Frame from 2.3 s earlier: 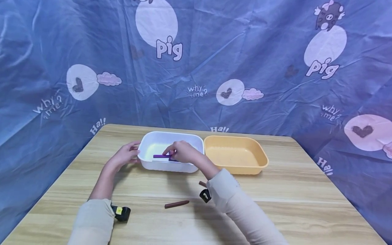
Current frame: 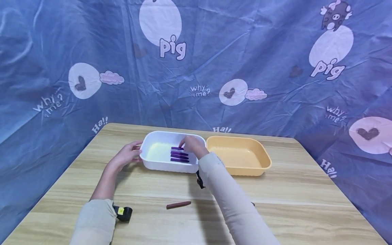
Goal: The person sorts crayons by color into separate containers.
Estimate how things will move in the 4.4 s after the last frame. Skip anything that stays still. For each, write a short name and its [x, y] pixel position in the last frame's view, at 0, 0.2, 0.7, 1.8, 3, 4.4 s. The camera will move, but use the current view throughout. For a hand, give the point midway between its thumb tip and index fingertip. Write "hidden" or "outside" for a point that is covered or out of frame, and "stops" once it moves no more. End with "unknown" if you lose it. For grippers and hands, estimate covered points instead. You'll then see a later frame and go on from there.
brown crayon: [179, 205] [179, 205] [179, 205] [179, 205] [181, 203] [183, 189]
left hand: [144, 147] [144, 148] [144, 148] [159, 143] [181, 207] [182, 190]
right hand: [186, 149] [186, 149] [190, 142] [271, 152] [273, 159] [273, 159]

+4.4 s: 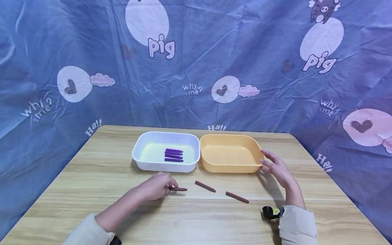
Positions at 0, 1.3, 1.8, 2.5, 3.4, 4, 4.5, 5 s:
brown crayon: [177, 189] [194, 163] [201, 154] [209, 147] [220, 146] [222, 151] [223, 154] [220, 158]
left hand: [174, 191] [193, 165] [200, 157] [209, 149] [221, 146] [223, 151] [223, 155] [222, 152]

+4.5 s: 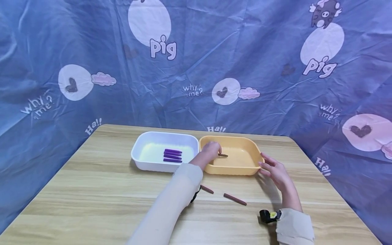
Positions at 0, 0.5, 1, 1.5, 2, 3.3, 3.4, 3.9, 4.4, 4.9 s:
brown crayon: [206, 189] [206, 189] [206, 189] [206, 189] [205, 188] [207, 185] [209, 184] [214, 181] [220, 173] [223, 163]
left hand: [222, 156] [221, 153] [216, 160] [208, 182] [204, 189] [207, 187] [208, 186] [212, 180] [219, 173] [221, 163]

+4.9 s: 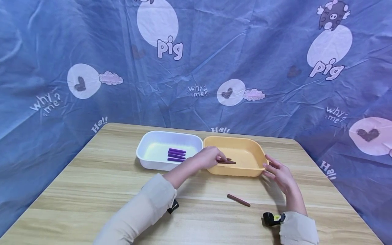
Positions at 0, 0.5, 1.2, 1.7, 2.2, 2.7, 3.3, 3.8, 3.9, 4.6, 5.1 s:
brown crayon: [227, 163] [228, 155] [228, 151] [228, 152] [225, 152] [225, 156] stops
left hand: [224, 163] [227, 156] [228, 151] [227, 152] [226, 154] [225, 155] [233, 154] [240, 168] [241, 172] [241, 195] [239, 200]

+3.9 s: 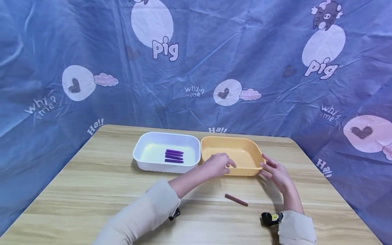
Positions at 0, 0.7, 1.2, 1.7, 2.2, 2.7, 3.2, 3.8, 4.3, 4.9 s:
brown crayon: [236, 200] [236, 200] [238, 201] [236, 199] [234, 191] [234, 179] [231, 166] [226, 153] [224, 149] [223, 150]
left hand: [237, 172] [238, 194] [236, 199] [234, 198] [232, 191] [232, 179] [229, 166] [225, 153] [223, 149] [222, 151]

